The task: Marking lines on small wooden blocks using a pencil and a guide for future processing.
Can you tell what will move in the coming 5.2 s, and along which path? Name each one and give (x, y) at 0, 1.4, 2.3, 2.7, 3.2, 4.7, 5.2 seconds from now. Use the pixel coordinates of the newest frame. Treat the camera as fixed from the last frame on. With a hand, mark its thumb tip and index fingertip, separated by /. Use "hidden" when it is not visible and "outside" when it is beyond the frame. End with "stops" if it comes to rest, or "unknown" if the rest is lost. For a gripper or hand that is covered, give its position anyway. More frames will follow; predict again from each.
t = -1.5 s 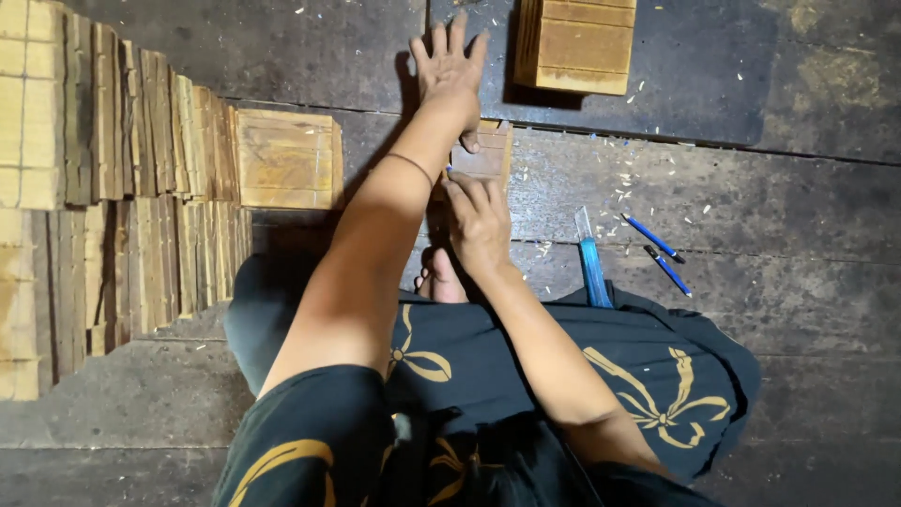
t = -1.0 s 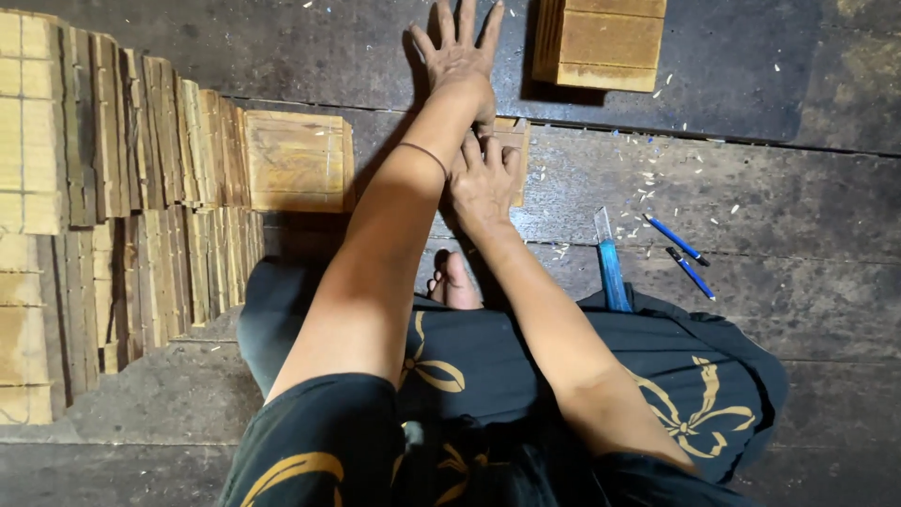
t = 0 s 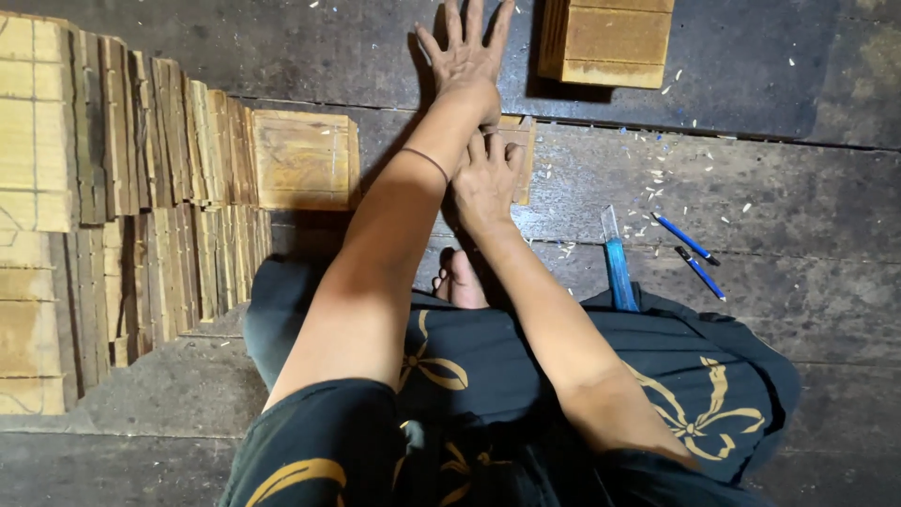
short blue pencil: hidden (510, 130) (502, 120) (499, 97) hidden (490, 211) (504, 204)
left hand: (483, 125)/outside (478, 176)/(497, 152) (483, 196)/(488, 163) (466, 187)/(483, 168) (473, 189)/(481, 183) (488, 159)/(498, 160) (487, 157)/(499, 158)
right hand: (460, 159)/(462, 144) (503, 126)/(507, 120) (496, 117)/(494, 116) (496, 107)/(497, 112) (506, 107)/(508, 101) (497, 232)/(492, 221) (500, 224)/(499, 214)

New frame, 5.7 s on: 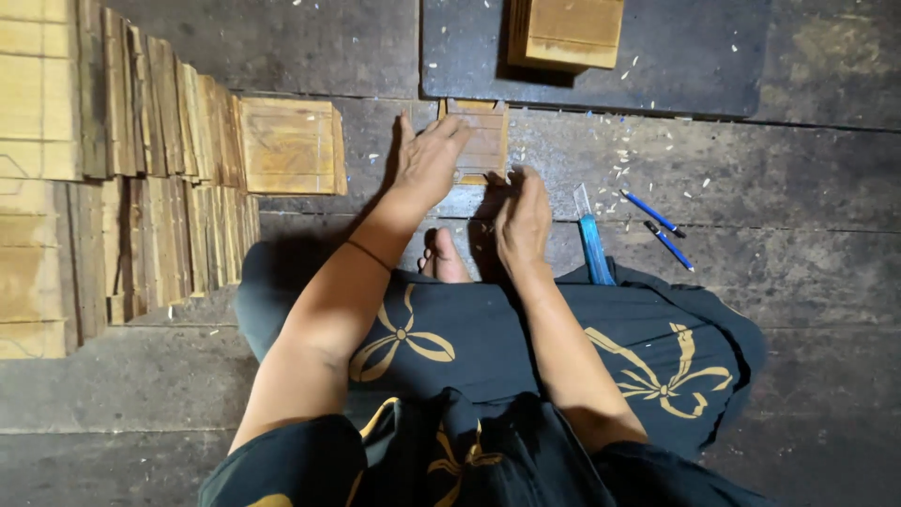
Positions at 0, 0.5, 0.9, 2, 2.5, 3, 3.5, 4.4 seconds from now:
brown notched template: (477, 142) (507, 157) (545, 171) (545, 170) (550, 169) stops
square grooved wooden block: (473, 142) (468, 143) (467, 145) (296, 144) (286, 146) stops
square grooved wooden block: (576, 13) (576, 13) (576, 13) (576, 13) (576, 13) outside (502, 140) (484, 143)
left hand: (453, 164)/(471, 138) (432, 149)/(428, 109) (504, 180)/(462, 111) (336, 169)/(282, 106) (425, 112)/(358, 35) (568, 86)/outside (475, 186)/(501, 96) (480, 190)/(483, 144)
right hand: (514, 192)/(514, 170) (487, 182)/(532, 150) (518, 193)/(560, 171) (520, 188)/(560, 171) (525, 184)/(564, 169) (527, 182)/(570, 162) (523, 189)/(567, 166) (523, 188)/(570, 171)

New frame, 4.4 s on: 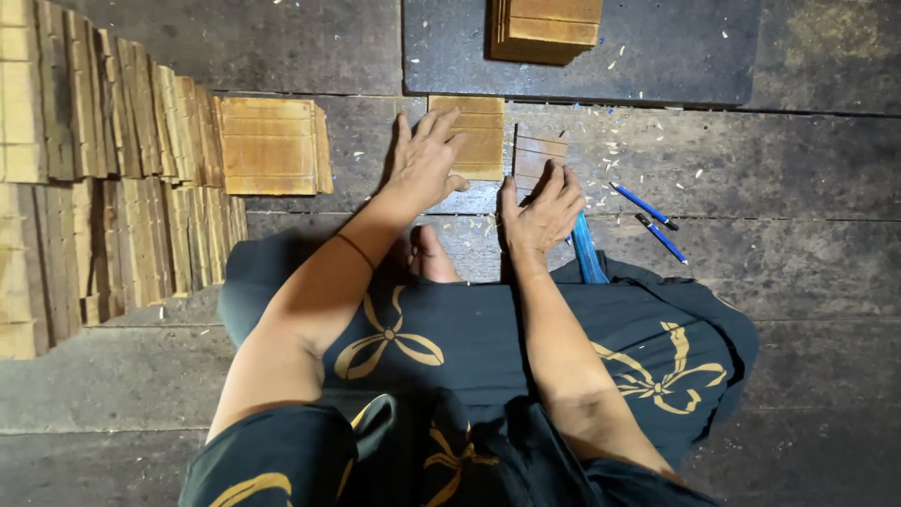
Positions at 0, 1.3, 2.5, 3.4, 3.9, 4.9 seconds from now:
brown notched template: (539, 163) (465, 138) (464, 138) (466, 138) (467, 136) (476, 132)
short blue pencil: (570, 241) hidden (512, 115) (516, 134) (518, 181) hidden
left hand: (465, 187)/(467, 140) (449, 184)/(442, 134) (465, 172)/(467, 137) (462, 169)/(467, 141) (463, 169)/(468, 136) (454, 109)/(479, 17)
right hand: (509, 183)/(556, 165) (472, 175)/(490, 161) (506, 112)/(510, 104) (512, 131)/(516, 125) (503, 172)/(502, 179) (436, 145)/(434, 129)

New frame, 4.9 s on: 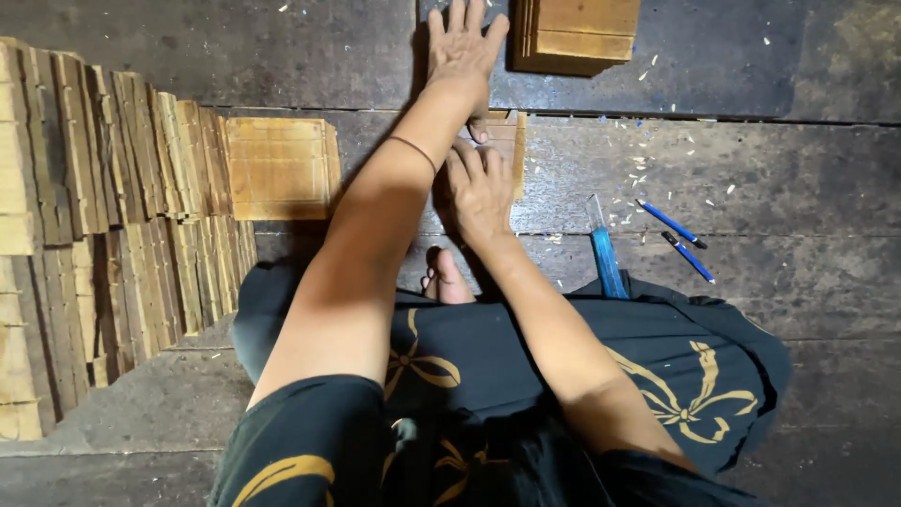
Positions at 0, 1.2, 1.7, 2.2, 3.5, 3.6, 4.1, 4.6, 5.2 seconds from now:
short blue pencil: hidden hidden hidden hidden hidden hidden (538, 166) (489, 118) (482, 96)
left hand: (471, 123)/(499, 24) (475, 128)/(498, 24) (477, 130)/(506, 31) (472, 169)/(475, 175) (484, 188)/(487, 142) (484, 187)/(486, 142) (486, 187)/(488, 145) (485, 188)/(482, 161) (459, 195)/(477, 171)
right hand: (453, 165)/(451, 147) (453, 161)/(448, 154) (451, 261)/(460, 251) (544, 268)/(542, 254) (537, 259)/(535, 251) (537, 257)/(534, 251) (529, 162)/(536, 159) (479, 120)/(482, 114) (483, 104)/(482, 109)

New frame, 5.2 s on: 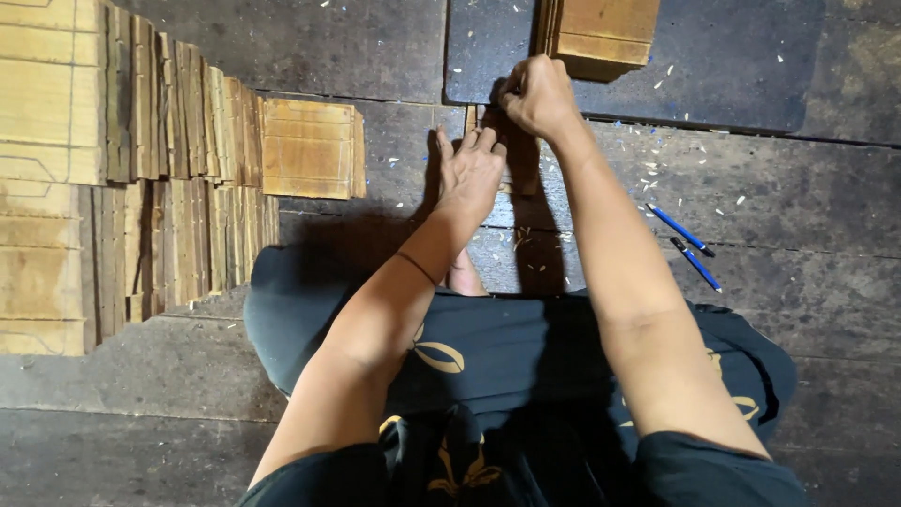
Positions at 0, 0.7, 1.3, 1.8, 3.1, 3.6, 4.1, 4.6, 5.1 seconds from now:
brown notched template: (510, 149) (509, 148) (507, 148) (506, 147) (506, 149) (510, 149) (506, 152) (582, 199) (580, 198)
short blue pencil: (507, 90) (500, 145) (495, 192) (496, 196) hidden (517, 196) (562, 236) (604, 273) (604, 273)
square grooved wooden block: (507, 149) (506, 147) (504, 149) (502, 148) (503, 150) (506, 150) (503, 153) (503, 153) (333, 138)
left hand: (478, 185)/(496, 163) (500, 166)/(506, 153) (482, 168)/(502, 147) (472, 168)/(504, 145) (485, 149)/(498, 142) (485, 165)/(501, 149) (464, 150)/(468, 117) (537, 189)/(503, 121) (379, 181)/(308, 85)
right hand: (507, 98)/(505, 103) (538, 141)/(539, 142) (499, 210)/(497, 199) (504, 215)/(499, 207) (490, 224)/(483, 216) (519, 217)/(517, 207) (476, 180)/(533, 139) (555, 214)/(598, 201) (555, 214)/(596, 203)

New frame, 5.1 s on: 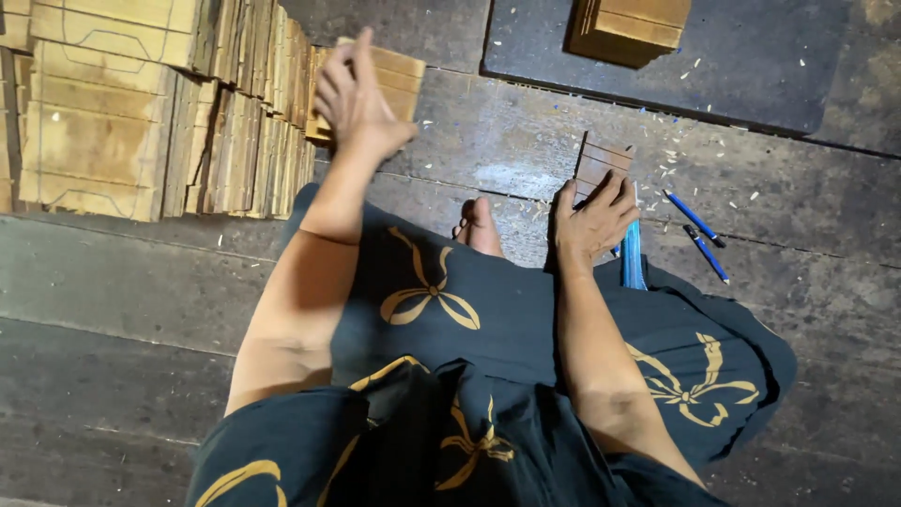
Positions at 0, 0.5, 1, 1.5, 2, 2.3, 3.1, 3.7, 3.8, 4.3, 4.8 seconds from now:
brown notched template: (601, 169) (603, 169) (602, 166) (603, 165) (606, 168) (610, 167) (608, 169) (607, 167) (607, 168) (605, 170) (543, 137)
square grooved wooden block: (377, 89) (357, 97) (356, 95) (353, 94) stops
square grooved wooden block: (643, 13) (643, 13) (643, 13) (643, 13) (643, 13) (643, 13) (542, 132) (537, 137) (541, 124) stops
left hand: (416, 132)/(364, 29) (399, 126)/(345, 50) (393, 129)/(348, 73) (394, 129)/(345, 69) (441, 91)/(403, 12) (604, 42)/outside (522, 174)/(556, 101) (525, 185)/(545, 129) (530, 173)/(547, 121) (527, 191)/(548, 140) (497, 160)/(503, 128)
right hand: (576, 183)/(616, 175) (574, 182)/(614, 175) (573, 183)/(614, 173) (576, 181)/(616, 173) (580, 179)/(621, 171) (580, 180)/(625, 167) (577, 182)/(626, 168) (575, 182)/(622, 170) (575, 183)/(622, 170) (573, 185)/(620, 172) (518, 156)/(563, 139)

